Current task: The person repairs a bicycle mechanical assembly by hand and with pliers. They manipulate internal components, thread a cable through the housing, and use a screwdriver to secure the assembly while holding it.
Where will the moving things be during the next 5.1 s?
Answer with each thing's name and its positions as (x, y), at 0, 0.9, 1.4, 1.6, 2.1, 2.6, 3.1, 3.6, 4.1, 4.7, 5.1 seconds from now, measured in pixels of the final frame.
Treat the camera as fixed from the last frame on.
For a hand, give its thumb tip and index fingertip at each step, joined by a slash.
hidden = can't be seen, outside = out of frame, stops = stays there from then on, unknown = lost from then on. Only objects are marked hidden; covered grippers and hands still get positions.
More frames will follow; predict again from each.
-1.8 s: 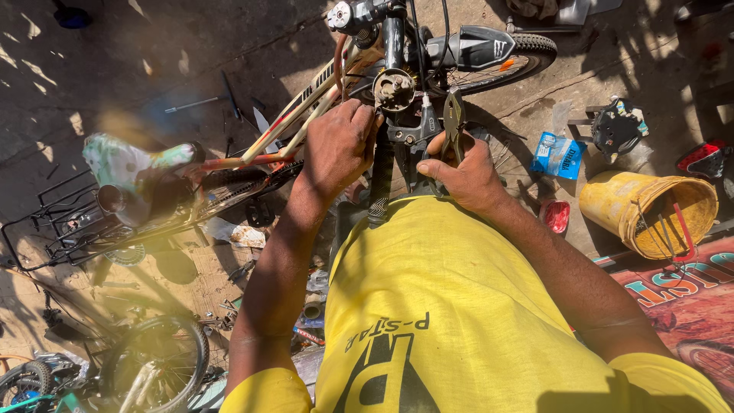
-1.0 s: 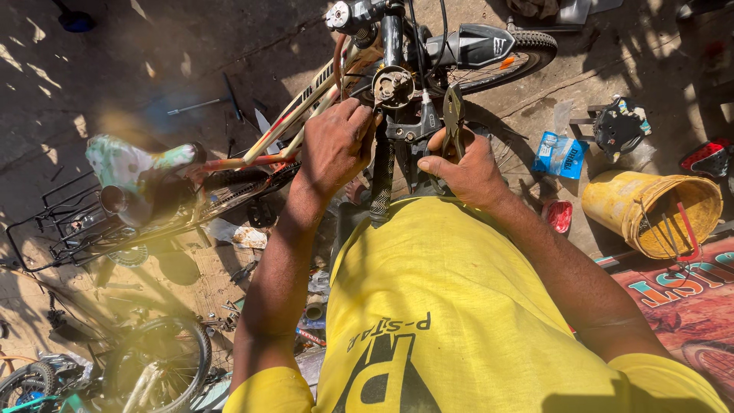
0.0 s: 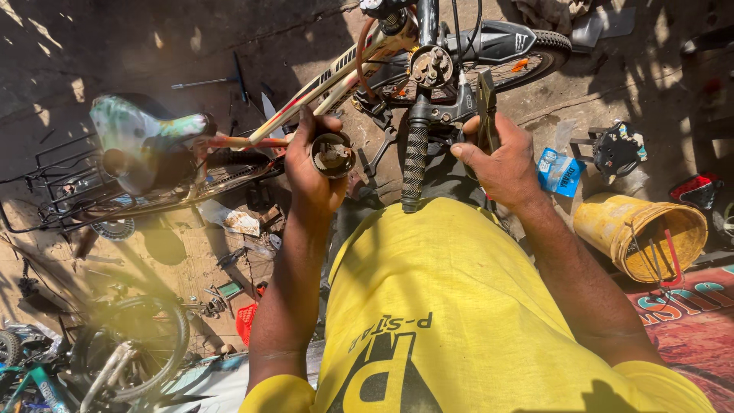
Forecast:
steel pliers: (487, 109) (645, 67) (575, 77) (500, 128) (451, 220) (445, 224) (424, 195) (419, 184) (417, 180) (378, 165) (388, 179)
round metal shifter mechanism: (333, 155) (336, 210) (357, 212) (360, 212) (369, 224) (380, 218) (364, 184) (352, 179) (356, 180) (332, 159) (328, 163)
small steel wrench: hidden hidden hidden hidden (355, 162) (358, 159) (353, 128) (354, 117) (348, 115) hidden hidden
cream and red bicycle: (312, 99) (289, 111) stops
left hand: (299, 112)/(330, 125) (289, 170)/(344, 192) (302, 166)/(366, 185) (315, 175)/(368, 187) (344, 184)/(384, 201) (374, 175)/(393, 198) (364, 184)/(382, 164) (339, 148)/(367, 160) (363, 145)/(364, 165) (302, 139)/(323, 135) (308, 142)/(323, 143)
right hand: (456, 151)/(469, 135) (590, 80)/(597, 75) (522, 110)/(524, 100) (499, 206)/(481, 151) (494, 257)/(489, 255) (463, 246)/(472, 251) (437, 220)/(443, 228) (438, 202)/(445, 216) (423, 190)/(437, 209) (394, 207)/(383, 193) (402, 207)/(401, 217)

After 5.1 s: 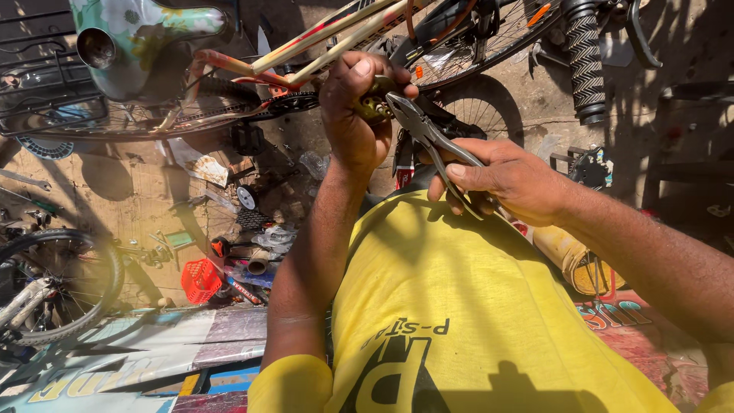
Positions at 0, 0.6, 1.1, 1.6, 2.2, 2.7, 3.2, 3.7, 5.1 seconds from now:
steel pliers: (431, 138) (445, 140) (433, 130) (445, 142) (449, 154) (330, 227) hidden hidden hidden
round metal shifter mechanism: (376, 103) (395, 109) (391, 97) (394, 109) (401, 118) (329, 49) (337, 155) (386, 138) (423, 151)
small steel wrench: hidden (336, 63) (326, 51) hidden hidden hidden hidden (446, 83) (440, 142)
left hand: (362, 73)/(375, 79) (394, 78)/(394, 90) (386, 67)/(387, 85) (362, 49)/(401, 83) (381, 70)/(413, 95) outside/(342, 14) (281, 91)/(338, 134) (342, 93)/(397, 69) (429, 98)/(425, 120)
right hand: (444, 170)/(431, 183) (464, 169)/(444, 164) (456, 143)/(451, 171) (477, 168)/(450, 168) (481, 178)/(451, 184) (385, 246)/(374, 230) (389, 348)/(366, 332) (449, 102)/(439, 89) (478, 163)/(455, 133)

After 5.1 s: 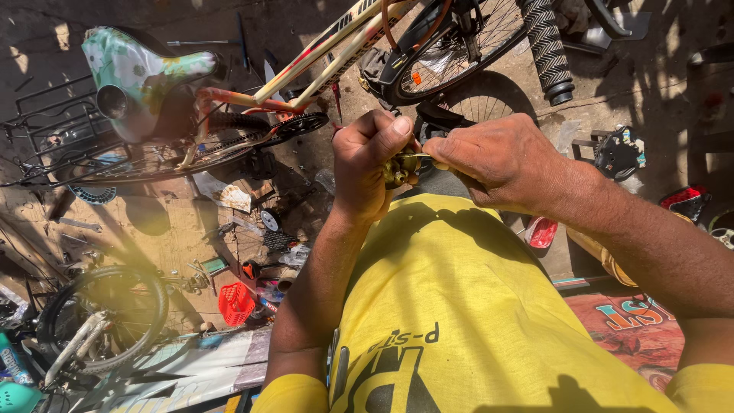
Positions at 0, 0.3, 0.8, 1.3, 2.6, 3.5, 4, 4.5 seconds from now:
round metal shifter mechanism: (401, 166) (406, 155) (397, 151) (399, 151) (403, 149) (400, 145) (398, 145) (405, 152)
left hand: (399, 117)/(400, 137) (393, 107)/(402, 130) (374, 105)/(385, 126) (376, 106)/(398, 126) (380, 115)/(393, 132) (375, 111)/(393, 128) (373, 116)/(392, 128) (383, 121)/(397, 135)
right hand: (461, 170)/(430, 145) (466, 163)/(427, 127) (440, 167)/(415, 126) (444, 160)/(423, 137) (442, 158)/(417, 136) (441, 154)/(418, 123) (440, 153)/(414, 128) (448, 159)/(423, 141)

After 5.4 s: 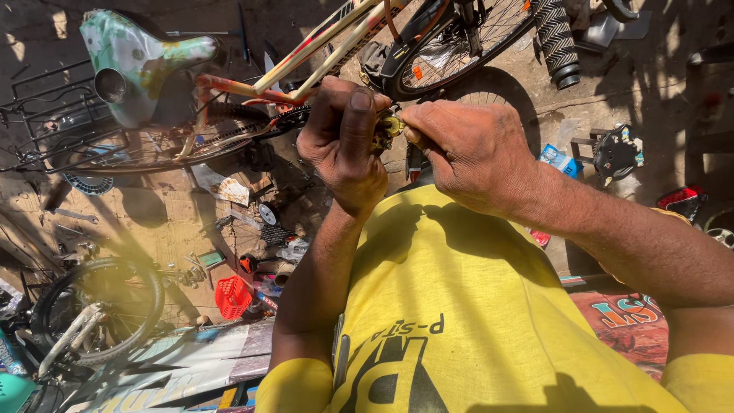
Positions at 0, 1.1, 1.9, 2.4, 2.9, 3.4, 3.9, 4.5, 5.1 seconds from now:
round metal shifter mechanism: (385, 130) (374, 140) (378, 132) (376, 135) (377, 134) (375, 135) (358, 123) (365, 118) (369, 115)
small steel wrench: (409, 133) hidden hidden (405, 137) (407, 133) (401, 136) (404, 105) (377, 110) (387, 100)
left hand: (356, 100)/(373, 110) (354, 112)/(364, 120) (354, 104)/(368, 118) (349, 105)/(363, 113) (357, 113)/(369, 117) (353, 109)/(370, 118) (320, 89)/(346, 101) (340, 93)/(356, 90) (339, 89)/(360, 86)
right hand: (421, 142)/(401, 117) (427, 157)/(399, 126) (434, 153)/(403, 120) (421, 147)/(406, 131) (415, 134)/(392, 114) (424, 145)/(393, 119) (419, 113)/(405, 101) (404, 121)/(389, 102) (398, 106)/(399, 101)

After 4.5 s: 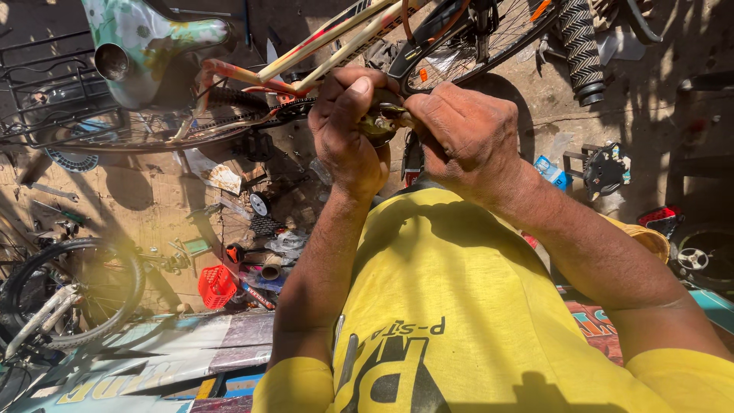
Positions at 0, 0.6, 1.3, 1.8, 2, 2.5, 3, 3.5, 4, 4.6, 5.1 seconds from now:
round metal shifter mechanism: (382, 116) (385, 113) (365, 108) (352, 105) (347, 103) (349, 113) (358, 118) (372, 122) (359, 122) (360, 131) (379, 157)
small steel wrench: (396, 109) (406, 100) (410, 103) (413, 105) (407, 107) (396, 127) (393, 139) (397, 133) hidden hidden (392, 158)
left hand: (360, 89)/(375, 87) (357, 84)/(379, 83) (432, 100)/(415, 108) (372, 72)/(367, 75) (314, 70)/(331, 72) (303, 77)/(344, 87) (321, 76)/(356, 92) (354, 67)/(379, 94) (337, 85)/(353, 90) (333, 83)/(363, 106) (382, 87)/(400, 135)
right hand: (422, 122)/(410, 102) (416, 107)/(417, 102) (411, 91)/(398, 102) (385, 106)/(371, 94) (370, 115)/(366, 103) (373, 129)/(378, 116) (384, 141)/(372, 119) (385, 129)/(387, 121) (378, 140)/(369, 123) (381, 155)/(371, 135) (394, 161)/(395, 149)

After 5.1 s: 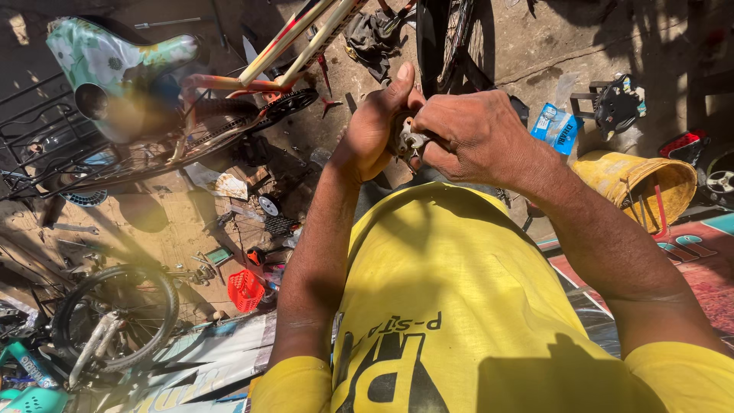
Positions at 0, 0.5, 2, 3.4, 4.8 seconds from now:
round metal shifter mechanism: (409, 140) (425, 111) (437, 102) (433, 103) (442, 113)
small steel wrench: (424, 139) (452, 108) (465, 107) (471, 114) hidden
left hand: (402, 67)/(428, 113) (403, 82)/(438, 77) (409, 93)/(429, 60) (409, 113)/(428, 61) (424, 102)/(443, 73)
right hand: (426, 141)/(426, 128) (444, 116)/(442, 107) (446, 123)/(454, 99) (466, 119)/(459, 104) (486, 131)/(466, 116)

